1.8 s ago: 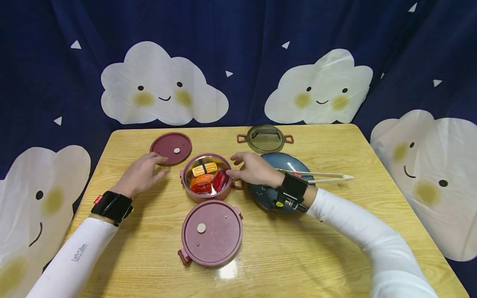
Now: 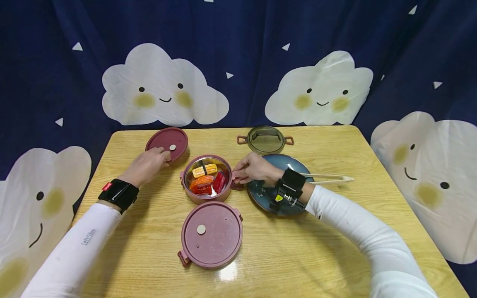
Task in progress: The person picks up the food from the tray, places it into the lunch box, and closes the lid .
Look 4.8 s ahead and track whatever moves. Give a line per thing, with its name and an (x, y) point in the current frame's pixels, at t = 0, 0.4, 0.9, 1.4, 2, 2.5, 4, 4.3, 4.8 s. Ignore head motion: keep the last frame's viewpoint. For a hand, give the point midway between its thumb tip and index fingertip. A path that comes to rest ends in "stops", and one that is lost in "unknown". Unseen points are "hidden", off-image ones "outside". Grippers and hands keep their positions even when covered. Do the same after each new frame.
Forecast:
dark maroon round inner lid: (167, 145) (175, 145) (188, 158) (198, 171) (206, 175) stops
left hand: (171, 163) (175, 167) (186, 179) (194, 190) (198, 192) (200, 194) (198, 175) stops
right hand: (234, 175) (234, 176) (234, 176) (235, 175) (235, 175) (235, 171) (212, 176) (212, 176) unknown

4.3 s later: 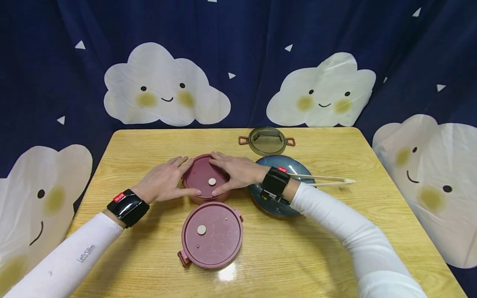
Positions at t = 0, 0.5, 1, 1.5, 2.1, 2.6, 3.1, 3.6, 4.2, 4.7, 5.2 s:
pink lidded lunch box tier: (212, 235) (212, 235) (212, 235) (212, 235) (212, 235) (212, 235) (212, 235) (212, 235) (213, 237) (211, 226) (208, 203)
left hand: (199, 175) (199, 175) (199, 175) (197, 174) (187, 177) (186, 207) (199, 236) (201, 241) (201, 240) (198, 228) (192, 201)

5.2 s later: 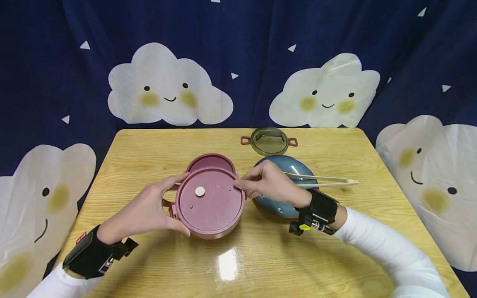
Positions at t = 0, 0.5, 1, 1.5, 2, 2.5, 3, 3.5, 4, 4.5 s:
pink steel-lined lunch box tier with sushi: (211, 193) (211, 193) (211, 193) (211, 193) (211, 193) (211, 193) (211, 193) (210, 199) (209, 199) (201, 198)
pink lidded lunch box tier: (210, 203) (212, 180) (210, 167) (208, 166) (209, 166) (209, 166) (209, 167) (208, 166) (206, 166) (197, 165)
left hand: (195, 201) (198, 178) (197, 164) (193, 162) (193, 161) (188, 154) (185, 160) (188, 165) (186, 165) (178, 168)
right hand: (238, 187) (238, 167) (235, 156) (233, 156) (233, 157) (233, 158) (236, 161) (233, 165) (230, 164) (221, 159)

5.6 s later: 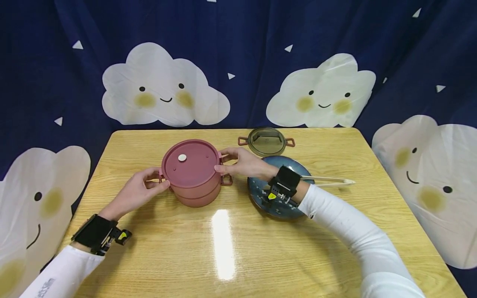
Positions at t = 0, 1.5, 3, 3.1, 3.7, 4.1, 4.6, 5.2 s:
right hand: (217, 162) (220, 169) (220, 170) (222, 171) (229, 171) (230, 173) (224, 178) (221, 179)

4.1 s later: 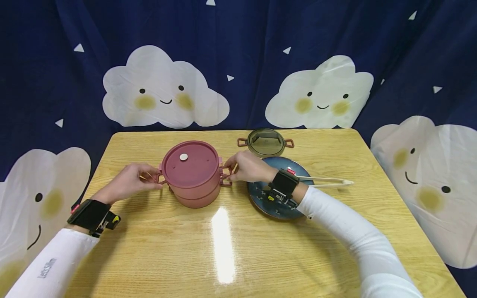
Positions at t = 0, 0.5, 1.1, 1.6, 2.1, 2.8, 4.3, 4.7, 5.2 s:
left hand: (165, 182) (169, 185) (173, 188) (165, 171) (174, 172) (175, 173) (168, 169) stops
right hand: (229, 173) (224, 179) (220, 180) (222, 160) (219, 166) (218, 168) (221, 167) stops

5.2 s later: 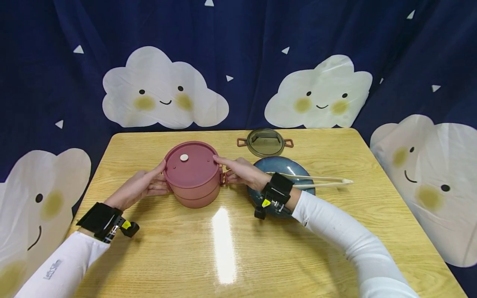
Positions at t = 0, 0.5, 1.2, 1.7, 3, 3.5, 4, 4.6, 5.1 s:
smoky transparent lid with clasps: (265, 142) (265, 142) (265, 142) (265, 142) (265, 143) (264, 142) (264, 134) (248, 133) (229, 144)
right hand: (222, 167) (218, 165) (223, 169) (230, 161) (260, 136) (261, 136) (259, 129) (244, 125) (222, 138)

